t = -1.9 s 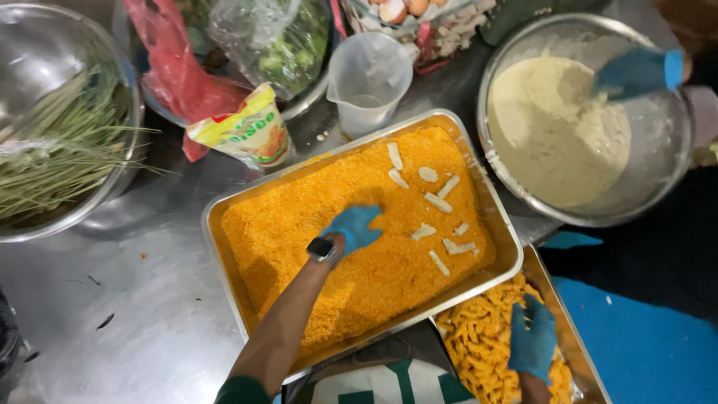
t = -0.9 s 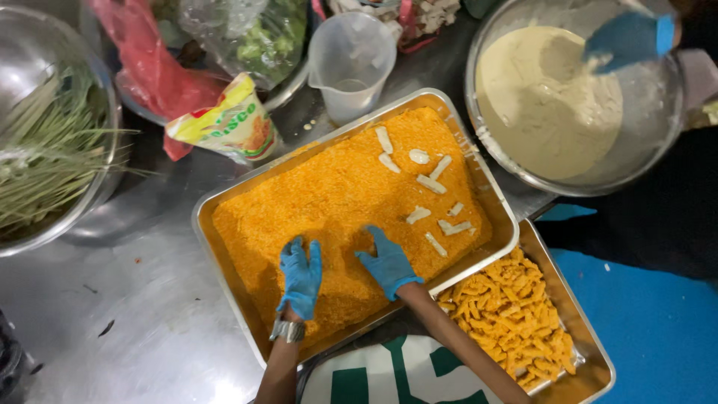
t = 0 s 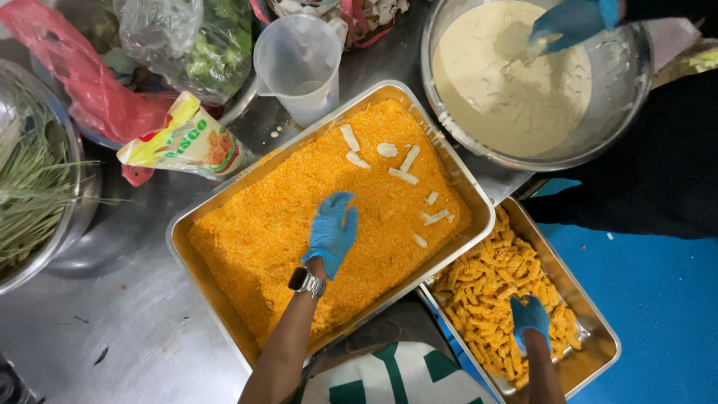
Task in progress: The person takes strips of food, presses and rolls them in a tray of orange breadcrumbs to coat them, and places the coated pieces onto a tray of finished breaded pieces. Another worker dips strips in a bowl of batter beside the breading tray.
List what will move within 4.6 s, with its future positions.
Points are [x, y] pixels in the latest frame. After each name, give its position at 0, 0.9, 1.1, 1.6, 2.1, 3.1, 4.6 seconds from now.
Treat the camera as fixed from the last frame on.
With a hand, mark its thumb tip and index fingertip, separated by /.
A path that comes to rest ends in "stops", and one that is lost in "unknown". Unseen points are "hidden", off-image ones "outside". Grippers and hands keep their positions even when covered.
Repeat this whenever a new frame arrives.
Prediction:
battered food strip: hidden hidden [359, 222] [354, 229] [478, 244] hidden hidden
left hand: [356, 212]/[351, 195] [323, 224]/[315, 209] [349, 221]/[339, 196] [311, 229]/[306, 211] [342, 264]/[343, 231] [301, 241]/[301, 221] [271, 208]/[274, 204]
right hand: [507, 288]/[522, 285] [369, 236]/[379, 216] [370, 218]/[375, 207] [358, 211]/[353, 208] [473, 256]/[471, 246] [330, 225]/[331, 215] [364, 237]/[364, 227]

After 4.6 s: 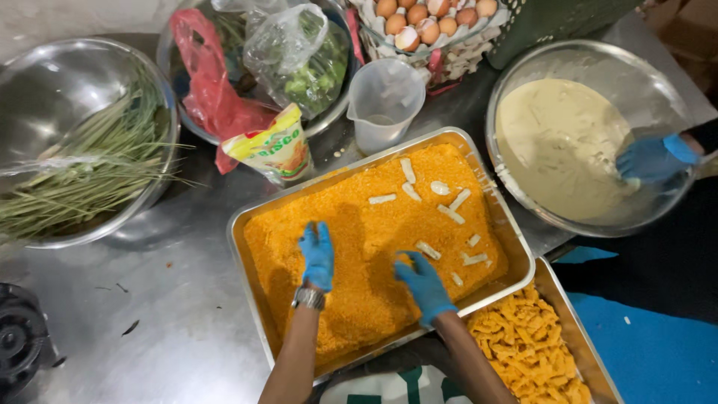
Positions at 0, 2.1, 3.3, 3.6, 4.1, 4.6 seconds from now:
battered food strip: [427, 250] hidden hidden hidden hidden [372, 260]
left hand: [317, 221]/[318, 218] [328, 227]/[312, 216] [406, 248]/[403, 244] [397, 248]/[400, 238] [360, 262]/[353, 253] [339, 265]/[343, 250]
right hand: [401, 266]/[400, 257] [356, 226]/[359, 209] [541, 328]/[537, 328] [551, 328]/[563, 329] [410, 242]/[422, 231] [392, 247]/[396, 238]

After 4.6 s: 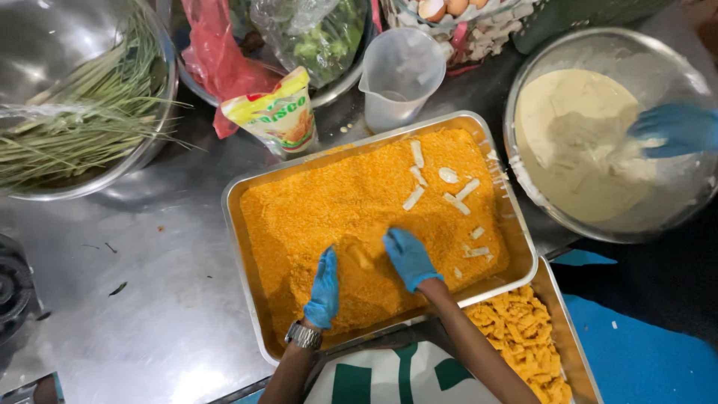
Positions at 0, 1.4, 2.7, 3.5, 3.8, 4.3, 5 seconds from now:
breaded food strip: hidden [433, 243] [433, 243] [385, 249] [370, 251] [373, 261] [400, 244]
left hand: [328, 255]/[334, 239] [326, 250]/[327, 234] [339, 252]/[340, 235] [340, 258]/[342, 246] [332, 248]/[342, 241] [342, 269]/[346, 245] [311, 244]/[315, 228]
right hand: [385, 241]/[390, 232] [365, 247]/[379, 220] [488, 342]/[494, 338] [393, 235]/[410, 224] [397, 235]/[401, 230] [395, 241]/[394, 235] [385, 248]/[399, 231]

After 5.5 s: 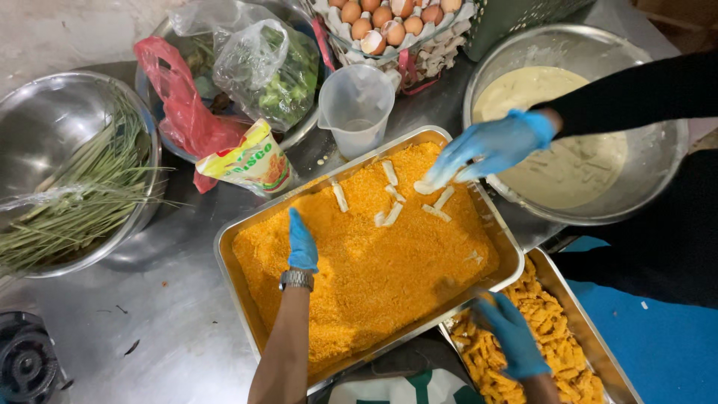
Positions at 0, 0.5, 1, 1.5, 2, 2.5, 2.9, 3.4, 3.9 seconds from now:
breaded food strip: [477, 305] [533, 355] hidden hidden hidden hidden hidden hidden hidden
battered food strip: [340, 196] [330, 200] [321, 203] [313, 206] [357, 277] [351, 275] [400, 268] [544, 337] hidden
left hand: [293, 207]/[295, 193] [298, 209]/[286, 205] [305, 202]/[294, 197] [307, 209]/[305, 203] [336, 281]/[329, 255] [340, 295]/[337, 278] [335, 218]/[328, 207] [385, 217]/[380, 214] [353, 289]/[350, 274]
right hand: [487, 301]/[479, 295] [544, 335]/[557, 341] [361, 200]/[362, 182] [321, 196]/[327, 195] [387, 262]/[390, 258] [352, 288]/[356, 271] [397, 275]/[398, 262] [534, 323]/[553, 322] [399, 276]/[411, 267]

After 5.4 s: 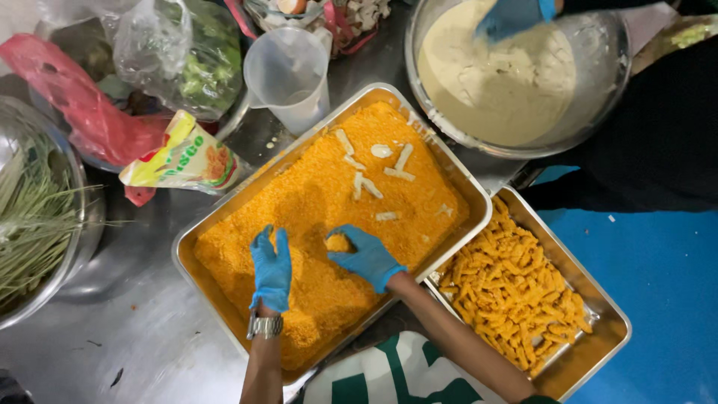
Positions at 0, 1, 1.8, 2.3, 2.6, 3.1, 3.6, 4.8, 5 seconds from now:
battered food strip: [386, 217] hidden hidden hidden hidden [357, 238] [349, 246] hidden hidden
left hand: [285, 241]/[274, 234] [342, 280]/[323, 266] [326, 274]/[305, 254] [333, 284]/[306, 254] [302, 274]/[292, 268] [297, 270]/[304, 248] [302, 285]/[289, 269] [358, 288]/[348, 272] [349, 272]/[337, 258]
right hand: [333, 255]/[334, 236] [458, 241]/[461, 226] [350, 222]/[356, 214] [341, 233]/[341, 225] [355, 220]/[356, 213] [361, 224]/[356, 221] [339, 244]/[341, 231] [367, 219]/[379, 205] [358, 224]/[374, 222]

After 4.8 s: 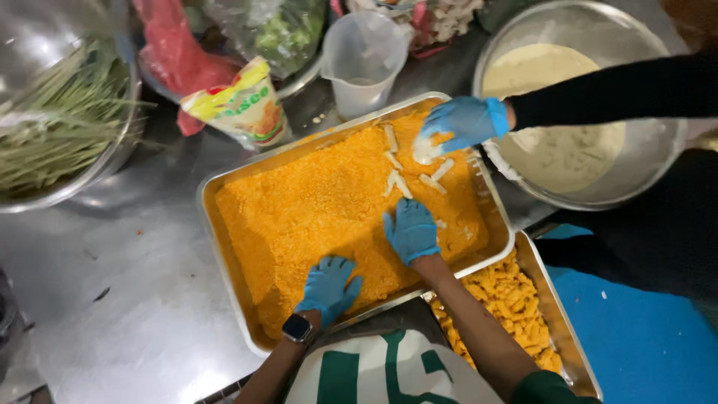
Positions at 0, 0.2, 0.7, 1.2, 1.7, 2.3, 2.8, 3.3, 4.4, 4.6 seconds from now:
battered food strip: hidden hidden [344, 256] [325, 249] [372, 233] [536, 300] hidden hidden hidden hidden
breaded food strip: hidden hidden hidden hidden hidden hidden hidden hidden [343, 255] [361, 236]
left hand: [359, 281]/[353, 263] [354, 263]/[345, 247] [343, 279]/[326, 243] [336, 273]/[328, 244] [307, 273]/[289, 260] [372, 246]/[352, 238] [383, 261]/[377, 235] [341, 268]/[336, 256] [320, 272]/[313, 245] [282, 231]/[264, 213]
right hand: [387, 218]/[402, 209] [376, 220]/[390, 224] [367, 224]/[368, 220] [355, 238]/[356, 229] [369, 232]/[371, 225] [524, 303]/[525, 292] [511, 288]/[523, 279] [386, 233]/[405, 234] [355, 242]/[350, 235] [360, 241]/[356, 235]

